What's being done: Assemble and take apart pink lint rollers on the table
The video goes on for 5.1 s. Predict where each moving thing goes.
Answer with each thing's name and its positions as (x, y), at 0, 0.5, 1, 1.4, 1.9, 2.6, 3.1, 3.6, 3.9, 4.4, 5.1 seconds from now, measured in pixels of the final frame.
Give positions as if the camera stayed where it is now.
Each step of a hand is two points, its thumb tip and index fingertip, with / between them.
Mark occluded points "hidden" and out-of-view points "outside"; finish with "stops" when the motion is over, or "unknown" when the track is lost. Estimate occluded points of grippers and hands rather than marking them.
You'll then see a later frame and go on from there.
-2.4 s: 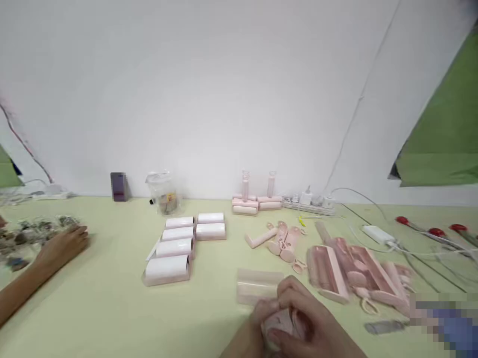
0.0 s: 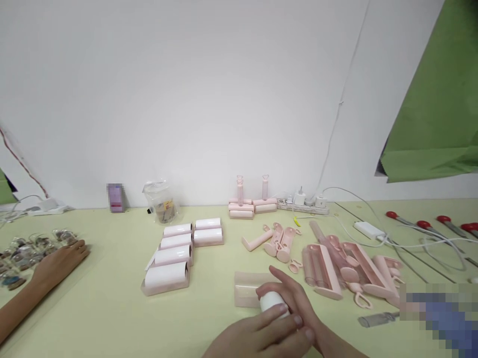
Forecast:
white lint roll: (274, 306) (247, 289) (212, 256) (206, 253) (236, 272) (261, 316) (267, 329) (272, 324) (269, 315) (268, 294) (244, 306)
pink roller frame: (258, 241) (258, 241) (254, 245) (252, 248) (251, 285) (275, 342) (287, 346) (301, 322) (292, 333) (286, 293) (245, 290)
translucent roller cover: (252, 289) (252, 289) (252, 289) (252, 289) (252, 289) (252, 289) (252, 289) (252, 289) (252, 289) (250, 301) (248, 315)
right hand: (278, 290)/(259, 276) (252, 333)/(247, 238) unknown

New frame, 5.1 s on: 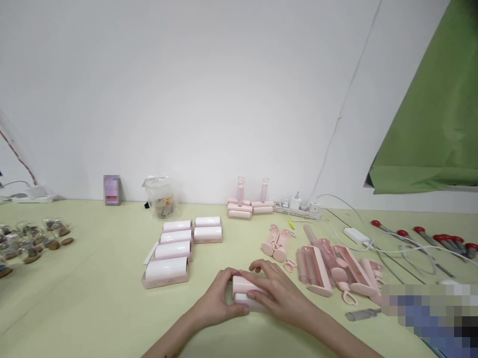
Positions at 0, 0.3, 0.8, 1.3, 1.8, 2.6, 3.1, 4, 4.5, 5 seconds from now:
white lint roll: (245, 299) (259, 301) (259, 300) (260, 299) (259, 300) (262, 301) (262, 303) (269, 318) (264, 314) (260, 311)
pink roller frame: (246, 284) (259, 287) (259, 286) (259, 286) (259, 288) (261, 289) (260, 291) (260, 313) (270, 312) (258, 296)
translucent roller cover: (250, 306) (258, 308) (259, 306) (259, 307) (259, 308) (259, 308) (262, 307) (274, 323) (270, 324) (265, 326)
translucent pink handle tube: (325, 248) (326, 248) (327, 248) (315, 223) (268, 276) (260, 277) hidden hidden hidden (259, 275)
left hand: (248, 312)/(244, 277) (245, 315)/(242, 270) (247, 308)/(244, 277) (248, 313)/(244, 278) (249, 312)/(243, 280) (252, 313)/(243, 285) (253, 312)/(243, 287) (279, 349)/(252, 320) (287, 336)/(269, 327) (240, 323)/(239, 293)
right hand: (252, 290)/(240, 272) (286, 253)/(288, 261) (323, 237)/(323, 241) (320, 214)/(322, 215) (271, 279)/(272, 281) (266, 278)/(275, 283) (262, 281)/(257, 281) (261, 291)/(256, 291) (254, 303)/(256, 298) (290, 254)/(292, 261)

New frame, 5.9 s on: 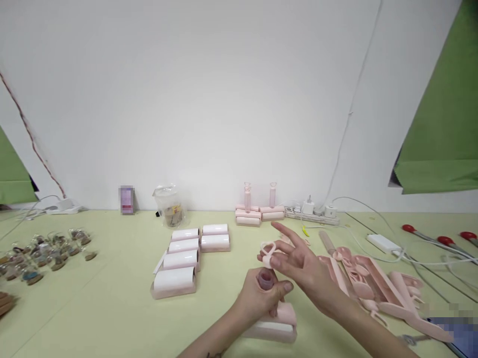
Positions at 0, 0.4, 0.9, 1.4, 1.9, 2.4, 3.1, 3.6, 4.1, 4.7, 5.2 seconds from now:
white lint roll: (270, 327) (271, 327) (268, 333) (273, 329) (274, 331) (273, 333) (271, 336) (271, 340) (273, 336) (271, 341) hidden
pink roller frame: (280, 313) (277, 313) (276, 320) (277, 315) (278, 318) (279, 320) (277, 323) (276, 327) (278, 323) (279, 331) (269, 313)
translucent roller cover: (270, 335) (272, 334) (268, 342) (273, 336) hidden hidden (270, 343) (271, 349) (272, 343) (268, 348) hidden
translucent pink handle tube: (266, 281) (266, 282) (267, 283) hidden hidden hidden hidden (266, 295) hidden hidden hidden
pink heart-loop handle cap: (268, 253) (263, 263) (264, 271) (265, 259) (265, 265) (266, 269) (266, 264) (266, 266) (263, 267) (265, 270) (273, 263)
left hand: (293, 281)/(279, 294) (285, 288)/(277, 290) (289, 291)/(278, 288) (259, 256)/(274, 279) (254, 261)/(267, 298) (258, 281)/(272, 299) (255, 266)/(266, 298) (251, 261)/(267, 298) (259, 264)/(268, 298) (254, 280)/(273, 301) (284, 291)/(284, 283)
right hand: (273, 255)/(268, 229) (266, 272)/(267, 269) (260, 276)/(260, 265) (251, 261)/(237, 271) (249, 273)/(243, 296) (246, 269)/(227, 269) (245, 260)/(236, 270) (247, 264)/(233, 270) (252, 279)/(245, 296) (249, 262)/(241, 278) (263, 276)/(267, 269)

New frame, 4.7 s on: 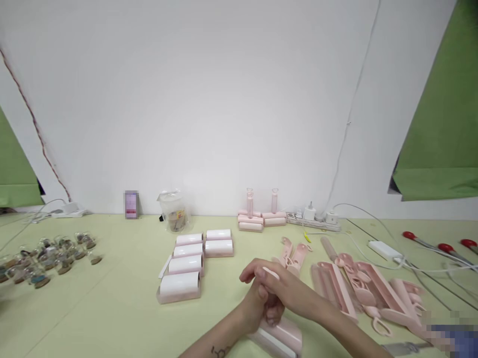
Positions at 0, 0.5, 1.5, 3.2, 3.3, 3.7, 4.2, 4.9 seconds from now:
white lint roll: (276, 343) hidden hidden (280, 230) stops
pink roller frame: (284, 333) (274, 317) hidden (280, 223) stops
translucent roller cover: (274, 350) hidden hidden (280, 232) stops
pink heart-loop handle cap: (271, 273) (279, 268) (283, 285) (282, 199) stops
white lint roll: (179, 284) (179, 284) (179, 284) (179, 284) (179, 284) (180, 290) (256, 297) (294, 305)
translucent roller cover: (179, 296) (179, 296) (179, 296) (179, 296) (179, 297) (180, 300) (254, 311) (253, 291)
left hand: (260, 283)/(277, 305) (289, 294)/(288, 287) unknown
right hand: (254, 267)/(246, 282) (267, 280)/(271, 273) (249, 283)/(242, 296) (276, 198)/(276, 195) (278, 200)/(278, 195) (279, 298)/(267, 282) (287, 286)/(266, 289) (288, 280)/(275, 284)

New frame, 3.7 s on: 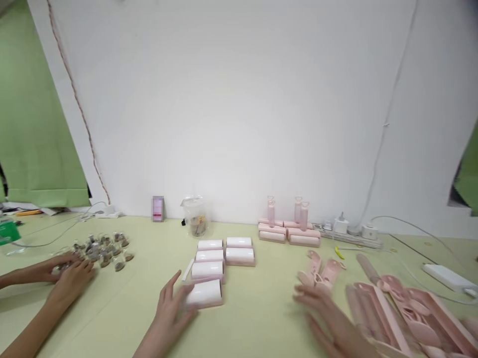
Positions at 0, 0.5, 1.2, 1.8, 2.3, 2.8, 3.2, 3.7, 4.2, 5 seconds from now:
white lint roll: (203, 292) (281, 310) (326, 326) (329, 354) outside outside (296, 335) (305, 339) (316, 357) (319, 353)
translucent roller cover: (203, 302) (280, 324) (279, 303) (273, 285) stops
round pink roll end plug: hidden hidden (310, 327) (320, 317) (329, 309) (304, 318) (288, 295) (293, 322) (313, 350) hidden
round pink roll end plug: hidden hidden (319, 347) hidden hidden hidden (337, 342) outside hidden hidden
left hand: (193, 305)/(195, 289) (264, 288)/(266, 300) (268, 259)/(267, 278) (300, 301)/(294, 287) (312, 322)/(307, 320) (314, 326)/(305, 317) (299, 301)/(290, 294) (303, 341)/(281, 310) outside/(310, 334) (312, 327)/(319, 317)
right hand: (309, 315)/(294, 296) (318, 303)/(292, 303) (319, 297)/(303, 299) (318, 311)/(304, 291) (322, 303)/(314, 298) (320, 328)/(300, 311) (331, 305)/(319, 296) (324, 311)/(310, 311) (323, 321)/(306, 312) (309, 356)/(297, 297)

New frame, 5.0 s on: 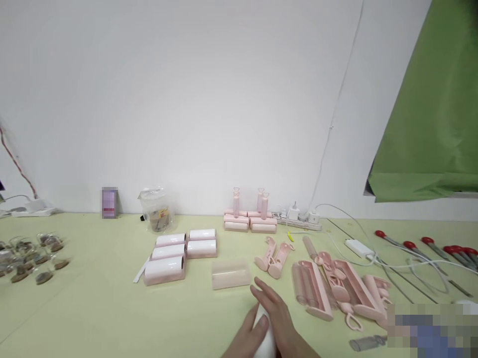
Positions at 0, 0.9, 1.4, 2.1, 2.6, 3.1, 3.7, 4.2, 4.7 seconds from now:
white lint roll: (264, 333) (235, 309) (237, 313) (262, 349) (245, 329) outside outside (248, 317) (274, 304)
pink roller frame: (316, 289) (303, 281) (270, 324) outside (261, 337) outside outside (265, 316) (285, 298)
left hand: (259, 311)/(268, 298) (232, 285)/(237, 283) (229, 289)/(230, 283) (259, 316)/(251, 299) outside/(254, 301) outside outside (263, 341)/(258, 295) (228, 286)/(217, 256)
right hand: (254, 340)/(249, 285) (298, 257)/(294, 262) (272, 292)/(268, 277) (268, 293)/(268, 301) (264, 319)/(262, 309) outside outside (272, 321)/(254, 308) (281, 289)/(273, 281)

